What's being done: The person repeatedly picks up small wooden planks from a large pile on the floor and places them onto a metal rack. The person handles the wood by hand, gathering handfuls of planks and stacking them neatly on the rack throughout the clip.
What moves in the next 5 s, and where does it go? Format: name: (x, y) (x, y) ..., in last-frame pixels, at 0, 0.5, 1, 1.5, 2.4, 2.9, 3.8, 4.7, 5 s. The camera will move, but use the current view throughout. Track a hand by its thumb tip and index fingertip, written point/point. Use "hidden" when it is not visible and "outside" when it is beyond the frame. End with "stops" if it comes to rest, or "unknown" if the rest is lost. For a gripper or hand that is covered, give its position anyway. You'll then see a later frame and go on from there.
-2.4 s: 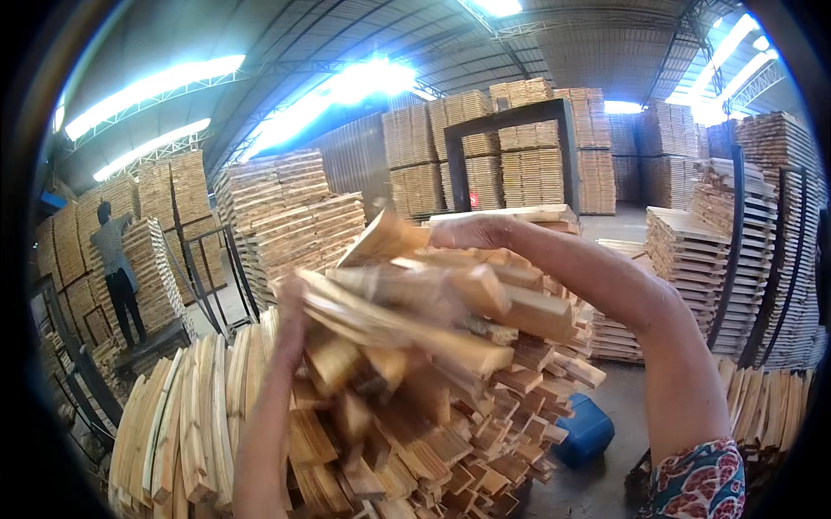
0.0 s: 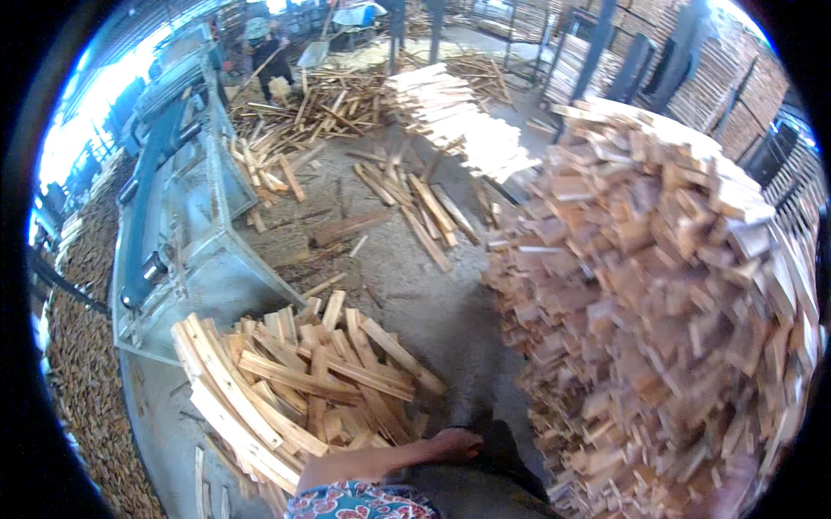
left hand: (478, 454)/(485, 444) (431, 378)/(427, 365) (394, 292)/(388, 293) (332, 223)/(330, 230) (279, 174)/(273, 176) (271, 186)/(264, 184) (264, 186)/(246, 186) (275, 187)/(265, 185) (276, 192)/(265, 194)

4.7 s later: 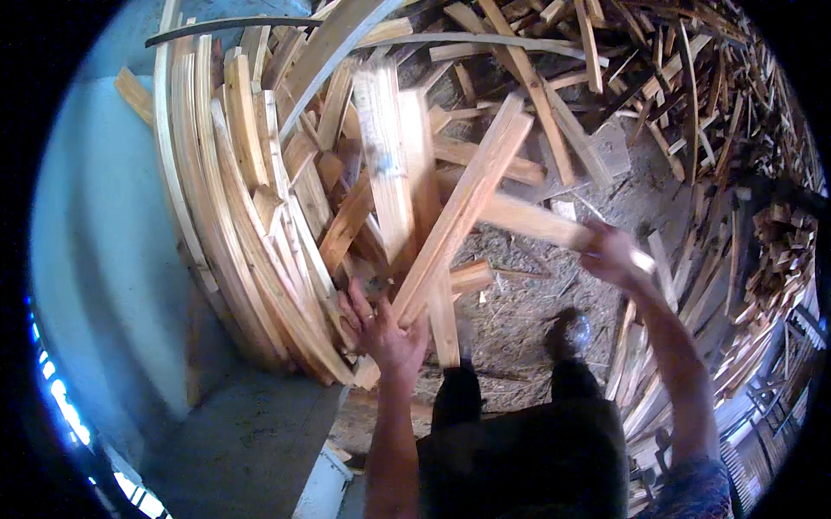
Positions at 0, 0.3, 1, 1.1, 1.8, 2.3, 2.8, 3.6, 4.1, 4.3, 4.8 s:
bundle of short orange and pale planks: (435, 214) (432, 215) (509, 233) (624, 219) (494, 183) (514, 179) (457, 148) (463, 148) (444, 166) (456, 168) (478, 226)
left hand: (421, 312)/(383, 290) (418, 303)/(373, 272) (493, 346)/(477, 304) (571, 339)/(549, 296) (488, 257)/(475, 237) (498, 235)/(486, 222) (441, 190)/(442, 187) (463, 176)/(455, 170) (444, 208)/(420, 194) (447, 222)/(429, 208) (495, 284)/(489, 275)
right hand: (583, 257)/(583, 244) (584, 368)/(585, 344) (521, 365)/(517, 321) (600, 367)/(601, 309) (504, 217)/(520, 195) (531, 218)/(535, 198) (474, 176)/(483, 139) (501, 200)/(506, 156) (483, 246)/(486, 221) (488, 260)/(494, 230) (587, 188)/(600, 167)

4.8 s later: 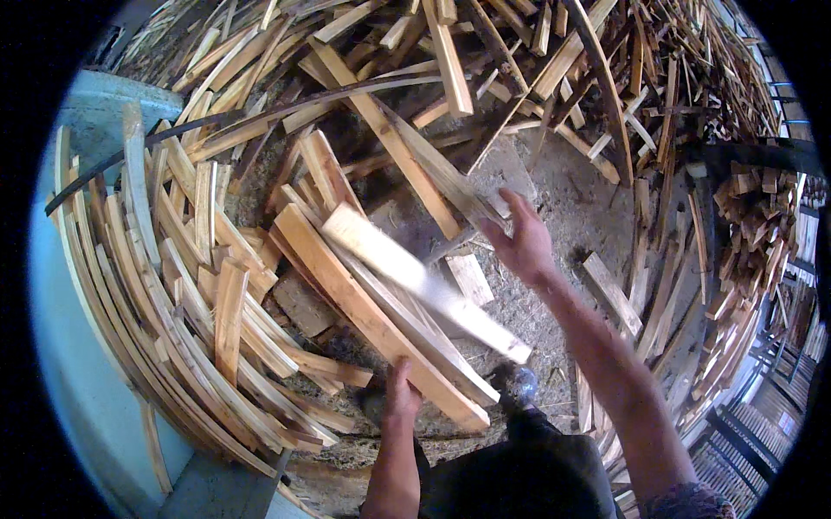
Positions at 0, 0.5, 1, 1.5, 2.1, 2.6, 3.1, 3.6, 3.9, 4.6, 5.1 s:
bundle of short orange and pale planks: (370, 305) (372, 309) (377, 329) (447, 483) (446, 474) (491, 504) (488, 472) (712, 367) (736, 312) stops
greyish flat plank: (441, 169) (473, 249) (471, 308) (527, 500) (539, 494) hidden hidden hidden hidden hidden hidden
left hand: (403, 361)/(403, 346) (394, 356)/(399, 345) (406, 371)/(407, 356) outside outside/(464, 506) outside outside/(507, 498) (741, 448)/(744, 406) (734, 405)/(739, 378) (217, 439)/(201, 426) (140, 392)/(156, 378)
right hand: (482, 236)/(495, 204) (532, 351)/(538, 340) (488, 357)/(478, 349) outside outside/(527, 497) outside (517, 487)/(509, 460) (755, 428)/(747, 405) (733, 381)/(739, 370) (424, 485)/(413, 454) (246, 427)/(254, 375)

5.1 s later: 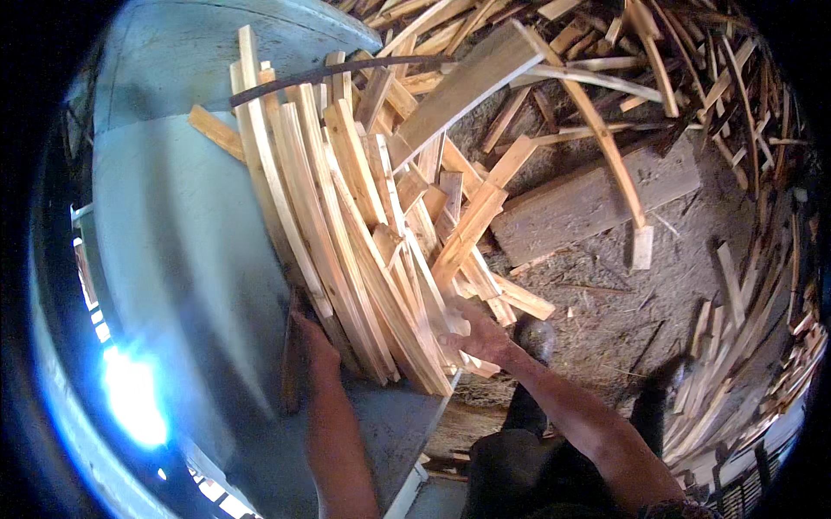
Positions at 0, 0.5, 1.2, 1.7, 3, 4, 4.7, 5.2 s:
bundle of long pale planks: (335, 240) (351, 243) (437, 231) (437, 225) (711, 344) (789, 329) (778, 318) (778, 318)
thin dark strip: (338, 69) (319, 88) (303, 85) (292, 83) hidden (783, 387) (763, 323) (753, 300)
left hand: (294, 308)/(312, 297) (346, 319)/(364, 309) (416, 307)/(427, 309) (397, 298)/(413, 288) (715, 434)/(695, 399) (792, 383)/(802, 357) (779, 323)/(776, 306) (769, 360)/(771, 331)
right hand: (437, 345)/(449, 297) (446, 343)/(468, 277) (553, 309)/(554, 226) (548, 286)/(536, 221) (715, 499)/(732, 449) (788, 397)/(789, 397) (785, 388)/(789, 388) (782, 401)/(783, 403)

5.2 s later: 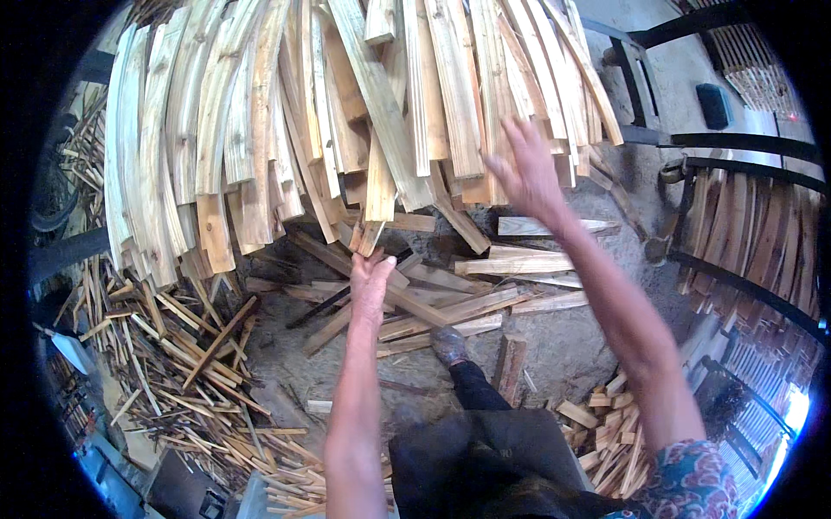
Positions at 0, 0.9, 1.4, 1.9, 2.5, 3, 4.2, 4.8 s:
bundle of long pale planks: (415, 91) (415, 91) (438, 77) (436, 55) (396, 64) (367, 40) (372, 45) (315, 116)
left hand: (394, 262)/(367, 243) (329, 262)/(342, 263) (424, 256)/(459, 255) (407, 258)/(442, 236) (391, 240)/(427, 224) (371, 261)/(401, 252) (399, 175)/(351, 183) (427, 299)/(402, 301)
right hand: (488, 158)/(509, 120) (505, 70)/(500, 64) (413, 65)/(383, 38) (432, 182)/(405, 162) (389, 31)/(410, 15) (479, 75)/(489, 46) (463, 58)/(464, 64) (584, 115)/(574, 135)

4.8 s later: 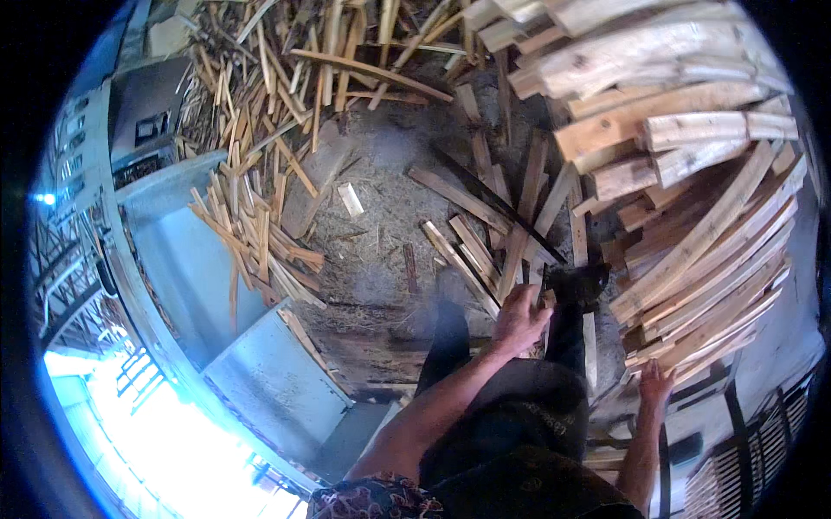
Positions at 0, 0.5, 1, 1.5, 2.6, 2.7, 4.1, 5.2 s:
bunch of narrow brown planks: hidden hidden (273, 286) (273, 286) (277, 286) (289, 288) (291, 290) (320, 287)
narrow pale plank: hidden hidden hidden hidden (322, 210) (311, 229) (294, 280) hidden
left hand: (547, 311)/(536, 287) (446, 315)/(442, 305) (345, 307)/(348, 301) (297, 292)/(300, 288) (302, 296)/(304, 301) (306, 295)/(309, 300) (284, 323)/(300, 319) (309, 311)/(324, 307)
right hand: (675, 366)/(660, 359) (599, 353)/(602, 343) (397, 273)/(409, 264) (306, 209)/(313, 202) (327, 264)/(339, 249) (314, 279)/(325, 263) (274, 347)/(292, 329) (336, 234)/(347, 212)

